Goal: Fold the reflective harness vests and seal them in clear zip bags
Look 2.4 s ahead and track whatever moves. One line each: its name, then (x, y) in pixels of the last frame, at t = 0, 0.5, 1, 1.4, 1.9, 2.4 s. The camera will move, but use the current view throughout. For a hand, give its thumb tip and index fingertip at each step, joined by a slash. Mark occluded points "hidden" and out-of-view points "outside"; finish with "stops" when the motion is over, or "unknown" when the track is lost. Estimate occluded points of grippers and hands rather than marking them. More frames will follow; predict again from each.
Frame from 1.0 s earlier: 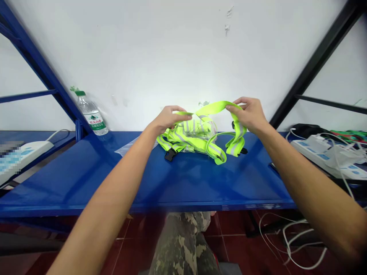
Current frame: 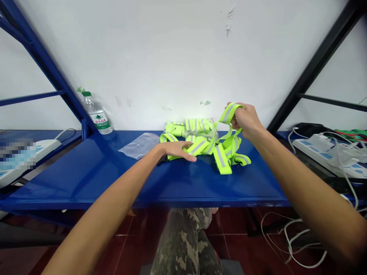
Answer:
neon yellow reflective harness vest with black buckles: (211, 147) (204, 144) (198, 138) (208, 133) (201, 129) (202, 136)
left hand: (194, 158)/(195, 144) (197, 113)/(194, 111) (177, 97)/(173, 101) (211, 126)/(207, 119) (190, 81)/(189, 84) (200, 92)/(200, 92)
right hand: (226, 105)/(227, 110) (214, 124)/(219, 128) (205, 151)/(214, 151) (216, 112)/(211, 109) (221, 112)/(221, 111) (212, 105)/(213, 107)

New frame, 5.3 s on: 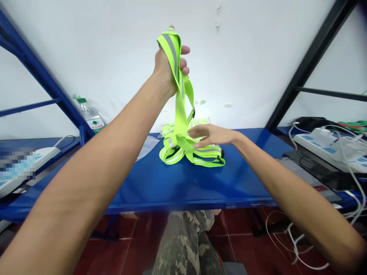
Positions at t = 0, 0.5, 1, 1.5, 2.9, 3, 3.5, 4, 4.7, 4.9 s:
neon yellow reflective harness vest with black buckles: (183, 130) (199, 114) (205, 130) (205, 145) (197, 156) (197, 155) (197, 150) (196, 144) (197, 150) (199, 151)
right hand: (198, 145)/(191, 134) (227, 92)/(232, 100) (233, 106)/(241, 113) (217, 114)/(215, 118) (236, 167)/(231, 163) (238, 168)/(231, 164) (234, 156)/(226, 151) (224, 135)/(221, 133) (225, 164)/(229, 163) (232, 166)/(231, 164)

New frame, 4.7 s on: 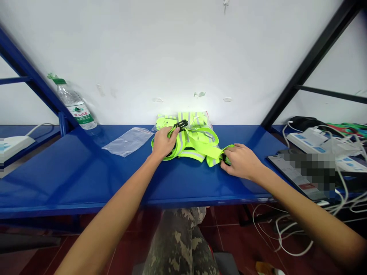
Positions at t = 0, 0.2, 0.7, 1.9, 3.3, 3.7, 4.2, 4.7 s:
neon yellow reflective harness vest with black buckles: (194, 146) (196, 147) (195, 145) (207, 140) (200, 146) (201, 147) stops
left hand: (179, 129)/(176, 137) (183, 131)/(181, 131) (176, 128)/(177, 126) (175, 122)/(172, 116) (192, 130)/(186, 125) (215, 135)/(217, 122) (205, 118)/(208, 117) (206, 128)/(200, 118)
right hand: (222, 161)/(226, 160) (229, 163)/(227, 161) (224, 151)/(216, 142) (278, 73)/(276, 74) (239, 106)/(235, 104) (229, 88)/(224, 94) (209, 127)/(204, 119) (209, 115)/(208, 114)

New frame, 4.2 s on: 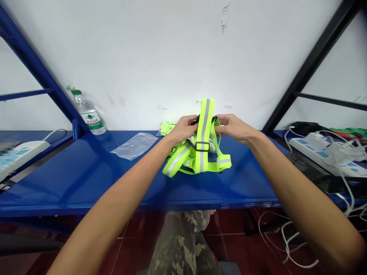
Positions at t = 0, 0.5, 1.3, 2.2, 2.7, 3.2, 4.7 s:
neon yellow reflective harness vest with black buckles: (201, 151) (202, 153) (203, 152) (196, 135) (207, 135) (196, 132) (204, 131)
left hand: (207, 123)/(209, 123) (207, 133)/(202, 124) (188, 150)/(193, 143) (183, 105)/(179, 97) (215, 104)/(213, 115) (195, 81)/(194, 84) (203, 81)/(201, 77)
right hand: (210, 132)/(205, 124) (210, 122)/(209, 120) (244, 98)/(253, 90) (204, 112)/(208, 108) (208, 84)/(205, 92) (207, 93)/(215, 81) (222, 82)/(235, 74)

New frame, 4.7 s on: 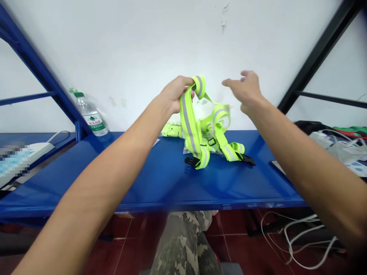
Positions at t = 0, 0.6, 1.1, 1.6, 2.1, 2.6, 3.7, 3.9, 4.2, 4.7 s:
neon yellow reflective harness vest with black buckles: (205, 131) (210, 128) (197, 126) (201, 124) (193, 118) (185, 127) (193, 145) (195, 142) (191, 135) (185, 134)
left hand: (204, 81)/(202, 77) (168, 94)/(166, 86) (160, 76)/(146, 75) (165, 103)/(160, 97) unknown
right hand: (223, 82)/(235, 74) (223, 105)/(220, 97) (221, 108)/(224, 103) (227, 78)/(235, 85) (223, 106)/(226, 98) (172, 153)/(174, 132) (187, 103)/(192, 112) (195, 89)/(195, 101) (199, 96)/(200, 96) (200, 148)/(197, 151)

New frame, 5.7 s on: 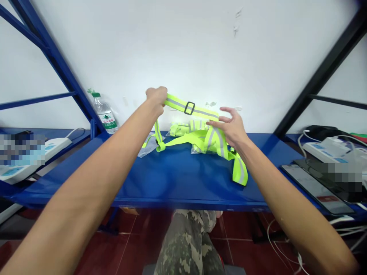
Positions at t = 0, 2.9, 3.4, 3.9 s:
neon yellow reflective harness vest with black buckles: (204, 139) (226, 145) (210, 135) (207, 141)
left hand: (171, 89)/(165, 86) (182, 131)/(181, 128) (166, 98)/(164, 104) (166, 106)/(162, 106)
right hand: (208, 122)/(218, 110) (236, 92)/(238, 97) (281, 67)/(275, 70) (271, 95)/(273, 97)

